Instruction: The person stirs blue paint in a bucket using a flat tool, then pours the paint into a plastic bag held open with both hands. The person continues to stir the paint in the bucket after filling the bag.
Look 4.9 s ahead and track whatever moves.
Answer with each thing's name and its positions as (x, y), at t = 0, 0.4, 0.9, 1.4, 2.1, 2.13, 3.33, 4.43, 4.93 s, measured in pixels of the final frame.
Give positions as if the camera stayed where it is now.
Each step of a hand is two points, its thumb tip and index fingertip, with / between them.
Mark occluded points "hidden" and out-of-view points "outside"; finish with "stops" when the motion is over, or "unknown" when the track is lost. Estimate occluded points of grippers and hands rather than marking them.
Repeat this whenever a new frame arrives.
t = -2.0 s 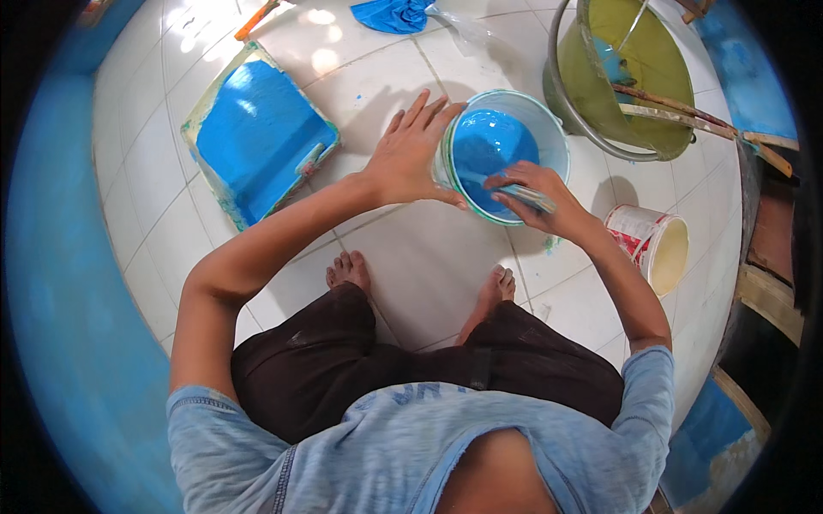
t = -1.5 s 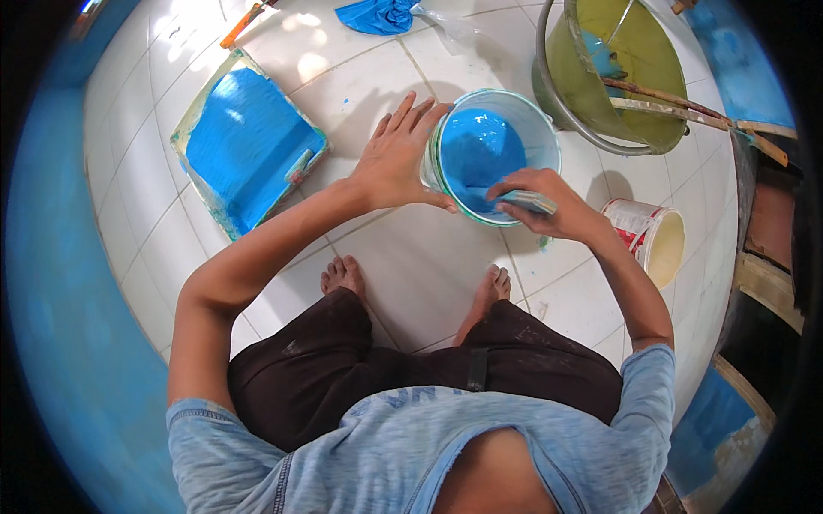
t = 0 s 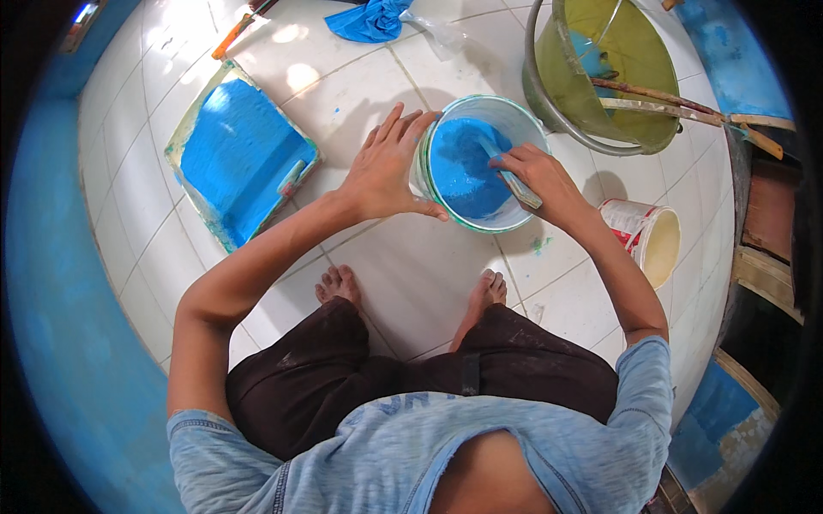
flat paint stirring tool: (508, 173) (504, 205) (512, 189) (499, 178) (514, 185) (515, 189) (502, 167) (485, 188) (494, 205)
right hand: (514, 187)/(497, 164) (495, 212)/(488, 198) (514, 194)/(500, 177) (499, 188)/(484, 170) (520, 201)/(501, 174) (517, 203)/(500, 181) (506, 187)/(488, 166) (487, 197)/(477, 183) (488, 213)/(476, 201)

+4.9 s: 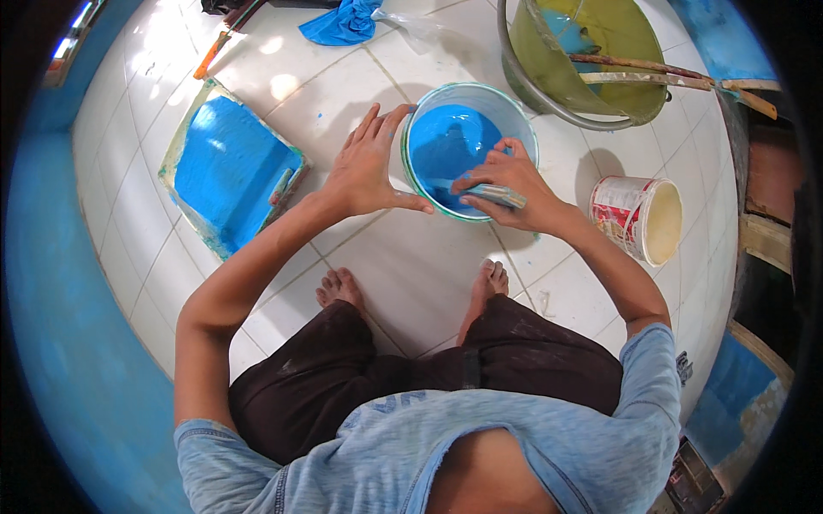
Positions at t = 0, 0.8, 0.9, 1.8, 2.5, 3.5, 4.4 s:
flat paint stirring tool: (481, 193) (488, 161) (499, 172) (484, 194) (480, 187) (501, 191) (469, 168)
right hand: (476, 202)/(463, 191) (489, 171)/(473, 157) (496, 175)/(483, 163) (477, 203)/(465, 191) (470, 196)/(456, 181) (495, 198)/(479, 184) (471, 182)/(458, 170)

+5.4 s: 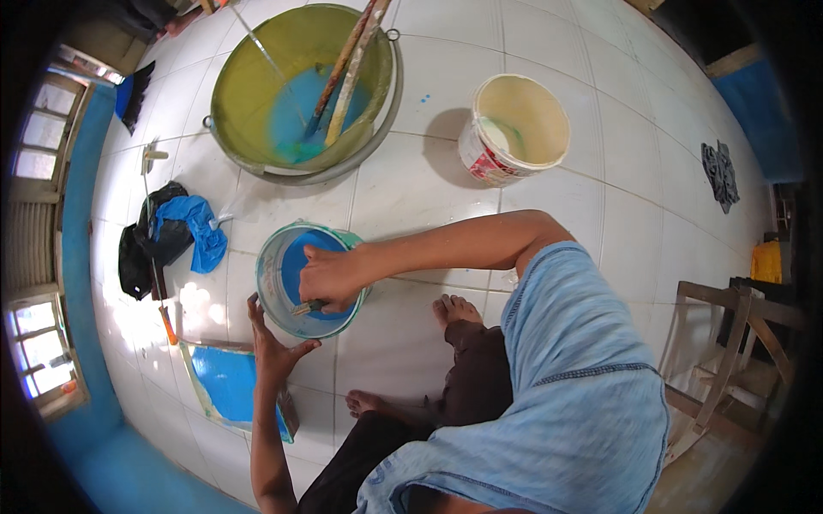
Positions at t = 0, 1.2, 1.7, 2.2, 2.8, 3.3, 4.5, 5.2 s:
flat paint stirring tool: (309, 306) (335, 278) (345, 269) (347, 267) (345, 267) (334, 263) (319, 329) (319, 329)
red-handled paint roller: (260, 49) (260, 49) (260, 49) (260, 49) (260, 49) (260, 49) (278, 60) (376, 9)
left hand: (322, 345)/(251, 294) (332, 338)/(259, 288) (332, 338)/(261, 288) (331, 338)/(264, 287) (331, 337)/(266, 288) (330, 339)/(263, 290) (330, 338)/(285, 292) (331, 338)/(287, 292)
right hand: (332, 305)/(326, 302) (338, 294)/(331, 291) (349, 285)/(339, 283) (343, 275)/(334, 273) (344, 276)/(333, 273) (349, 264)/(326, 263) (265, 32)/(266, 29) (368, 17)/(374, 7)

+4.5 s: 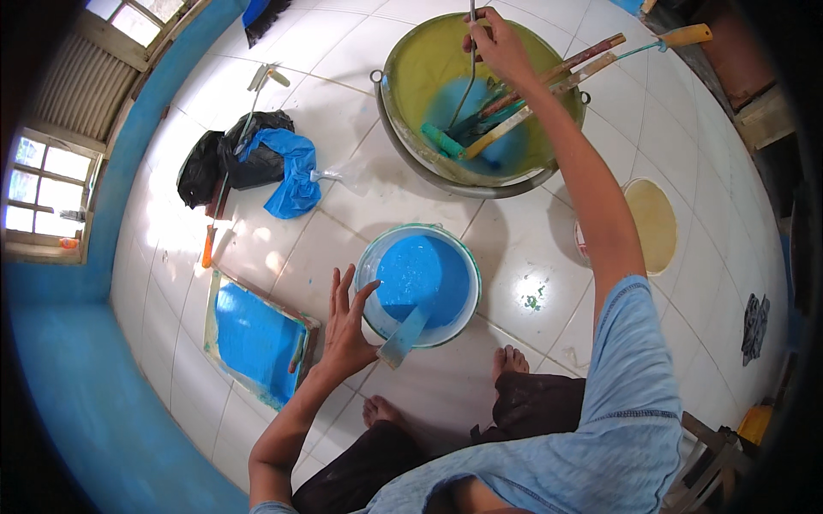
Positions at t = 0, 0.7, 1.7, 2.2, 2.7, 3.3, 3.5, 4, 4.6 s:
red-handled paint roller: (472, 58) (592, 72) (580, 75) (502, 24) (506, 7) (482, 17) (484, 27) (479, 39) (539, 38)
left hand: (399, 345)/(380, 284) (400, 346)/(381, 285) (402, 347)/(381, 287) (399, 344)/(379, 288) (395, 351)/(372, 292) (385, 357)/(362, 308) (389, 355)/(365, 305) (392, 354)/(367, 303) (394, 350)/(371, 300)
right hand: (470, 24)/(468, 21) (579, 73)/(584, 65) (558, 68)/(549, 62) outside/(504, 1) outside/(506, 5) outside outside outside/(468, 1) outside

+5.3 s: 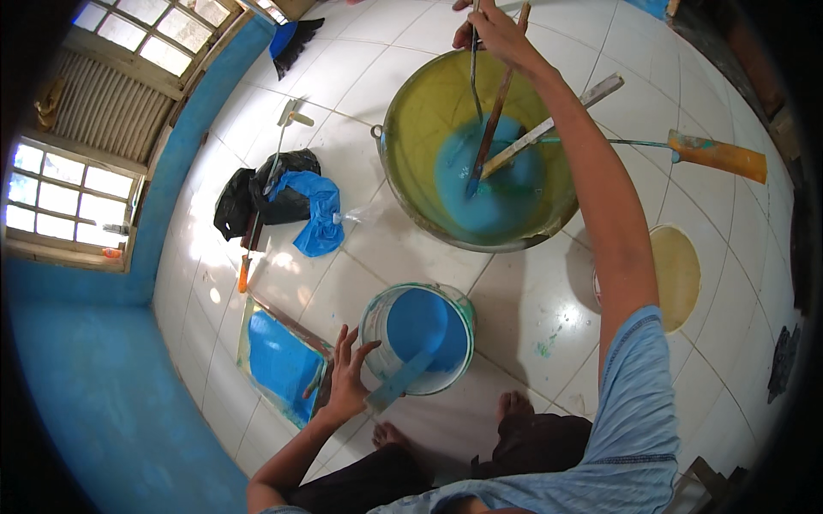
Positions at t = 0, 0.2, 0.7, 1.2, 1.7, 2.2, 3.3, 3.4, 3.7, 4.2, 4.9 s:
flat paint stirring tool: (400, 382) (400, 382) (400, 382) (400, 382) (400, 382) (400, 382) (400, 382) (400, 382) (400, 382) (400, 382) (419, 378)
red-handled paint roller: (473, 54) (465, 36) (469, 77) (469, 77) (469, 77) (469, 77) (469, 77) (469, 77) (469, 77) hidden hidden
paint roller with yellow-orange handle and green rod: (640, 143) (640, 143) (640, 143) (606, 56) (504, 31) (491, 42) stops
flat white wooden stick: (549, 125) (549, 125) (549, 125) (528, 105) (424, 173) stops
small green-stained brush: hidden hidden (501, 174) (501, 174) (501, 195) (501, 209) (451, 170) (450, 165) (443, 165) hidden hidden
right hand: (464, 14)/(453, 4) (455, 38)/(458, 21) (686, 127)/(711, 122) (652, 23)/(661, 26) outside (521, 213)/(507, 205) (444, 164)/(453, 163) (444, 163)/(454, 161) (451, 128)/(465, 128) (496, 158)/(480, 145) (413, 392)/(399, 363)

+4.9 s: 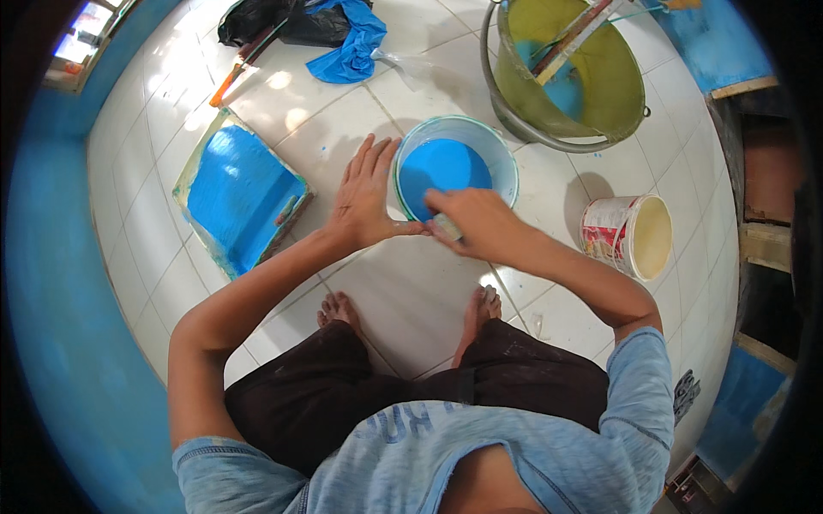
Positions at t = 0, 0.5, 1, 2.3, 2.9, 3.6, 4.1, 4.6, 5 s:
flat paint stirring tool: (442, 224) (460, 177) (483, 210) (495, 205) (494, 207) (484, 212) (493, 211) (489, 205) (470, 183)
right hand: (428, 239)/(422, 202) (454, 186)/(449, 172) (484, 219)/(476, 207) (486, 212)/(481, 198) (487, 217)/(480, 203) (479, 225)/(472, 213) (483, 221)/(480, 210) (480, 213)/(480, 200) (470, 202)/(468, 189)

